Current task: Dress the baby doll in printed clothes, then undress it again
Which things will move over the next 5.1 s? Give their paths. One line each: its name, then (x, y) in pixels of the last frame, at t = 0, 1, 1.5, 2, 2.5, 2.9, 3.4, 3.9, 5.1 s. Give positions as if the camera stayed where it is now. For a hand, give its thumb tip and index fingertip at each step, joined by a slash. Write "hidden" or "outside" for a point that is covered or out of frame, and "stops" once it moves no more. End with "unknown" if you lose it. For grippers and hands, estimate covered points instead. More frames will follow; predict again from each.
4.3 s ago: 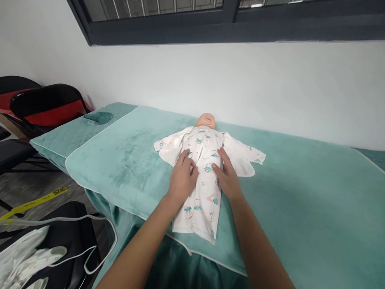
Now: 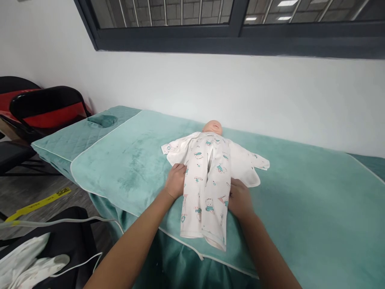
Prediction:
printed baby shirt: (214, 148) (212, 150) (206, 149) (204, 150) (205, 149) (205, 149) (206, 150) (207, 150) (211, 153)
printed baby pants: (206, 191) (206, 201) stops
left hand: (190, 175)/(188, 181) (175, 157)/(171, 151) (175, 154)/(174, 157) (182, 156)/(182, 159) (184, 160)/(185, 158) (181, 160)/(183, 161) (189, 167)/(190, 167) (189, 166)/(192, 163) (207, 164)/(204, 172)
right hand: (223, 189)/(222, 195) (252, 177)/(258, 175) (210, 163)/(206, 158) (200, 145)/(198, 141) (194, 131)/(194, 134) (194, 135)/(193, 134) (206, 132)/(198, 129) (216, 134)/(209, 134) (217, 137)/(217, 140)

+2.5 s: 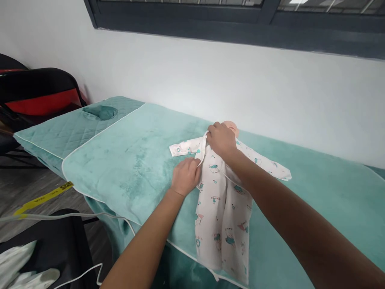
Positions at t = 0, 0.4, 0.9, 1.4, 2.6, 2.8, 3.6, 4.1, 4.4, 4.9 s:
printed baby shirt: (223, 154) (223, 155) (225, 156) (227, 156) (235, 160) (232, 163) (228, 162) stops
left hand: (198, 166)/(199, 164) (195, 166)/(196, 167) (206, 176)/(206, 176) (206, 174)/(209, 171) (231, 175)/(226, 184) (229, 141)/(228, 144) (231, 130)/(229, 133) stops
right hand: (210, 133)/(209, 135) (209, 137)/(207, 135) (224, 135)/(214, 131) (236, 138)/(228, 137) (236, 142)/(236, 145) (240, 138)/(240, 140) (235, 132)/(236, 134) stops

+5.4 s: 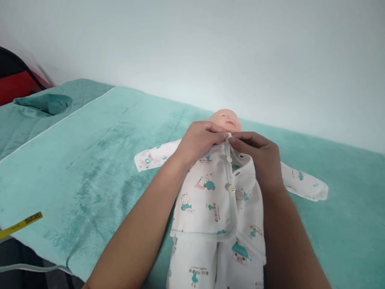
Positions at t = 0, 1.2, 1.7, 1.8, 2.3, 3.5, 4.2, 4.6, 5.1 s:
left hand: (230, 136)/(226, 139) (233, 132)/(224, 143) (227, 138)/(227, 138) (225, 138)/(228, 135) (222, 140)/(226, 131) (226, 139)/(228, 132) (214, 136)/(215, 130) stops
right hand: (231, 141)/(231, 138) (230, 143)/(231, 137) (224, 143)/(229, 137) (224, 144)/(229, 137) (225, 143)/(229, 135) (231, 141)/(228, 139) (236, 140)/(233, 137) stops

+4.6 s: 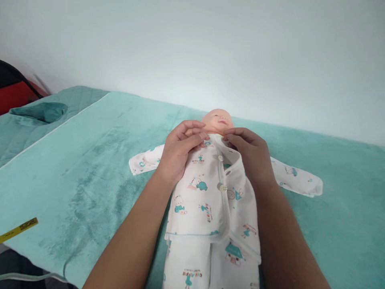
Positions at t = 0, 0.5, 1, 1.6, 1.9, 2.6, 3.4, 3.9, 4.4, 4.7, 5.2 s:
left hand: (206, 136)/(204, 128) (206, 137)/(204, 127) (203, 139)/(204, 126) (204, 140)/(206, 127) (204, 140)/(206, 126) (202, 143)/(205, 126) (202, 144)/(206, 126) (202, 147)/(207, 126) (204, 139)/(206, 127) (207, 139)/(206, 127) (215, 147)/(217, 134)
right hand: (230, 140)/(226, 136) (229, 140)/(226, 136) (229, 140)/(225, 136) (229, 139)/(226, 136) (229, 139)/(226, 136) (229, 139)/(226, 136) (229, 140)/(226, 136) (230, 140)/(226, 136) (230, 140)/(226, 136) (230, 140)/(226, 136) (233, 134)/(236, 147)

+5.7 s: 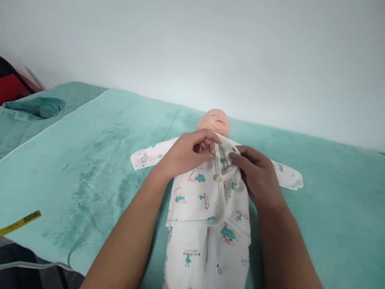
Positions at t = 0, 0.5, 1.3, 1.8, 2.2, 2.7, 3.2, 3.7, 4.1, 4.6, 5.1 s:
left hand: (205, 155)/(220, 147) (219, 159)/(217, 158) (220, 154)/(221, 154) (222, 154)/(221, 152) (221, 155)/(221, 153) (217, 156)/(219, 155) (219, 155)/(217, 152) (221, 155)/(226, 152) (215, 160)/(223, 153) (218, 152)/(219, 146) (219, 152)/(215, 148)
right hand: (230, 156)/(229, 158) (228, 153)/(225, 156) (227, 152)/(225, 158) (225, 154)/(223, 153) (221, 159)/(222, 155) (222, 159)/(225, 155) (222, 160)/(223, 156) (221, 161)/(222, 155) (225, 155)/(222, 156) (219, 159)/(219, 154) (213, 164)/(215, 158)

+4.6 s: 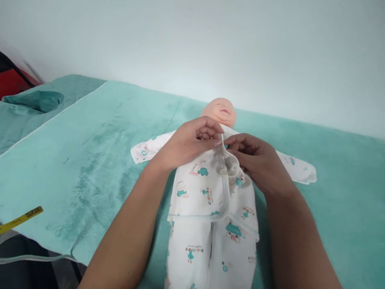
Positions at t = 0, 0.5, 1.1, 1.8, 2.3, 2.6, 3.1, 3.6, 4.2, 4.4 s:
left hand: (223, 144)/(224, 137) (224, 144)/(220, 140) (212, 153)/(220, 144) (214, 153)/(223, 143) (216, 152)/(222, 142) (214, 152)/(223, 142) (219, 147)/(220, 140) (228, 162)/(220, 168) (225, 177)/(221, 178) (225, 173)/(221, 173)
right hand: (224, 151)/(224, 146) (217, 156)/(219, 151) (218, 158)/(218, 152) (218, 156)/(222, 153) (217, 155)/(222, 154) (218, 154)/(221, 153) (225, 150)/(233, 162) (228, 173)/(236, 183) (237, 173)/(234, 174) (238, 170)/(240, 173)

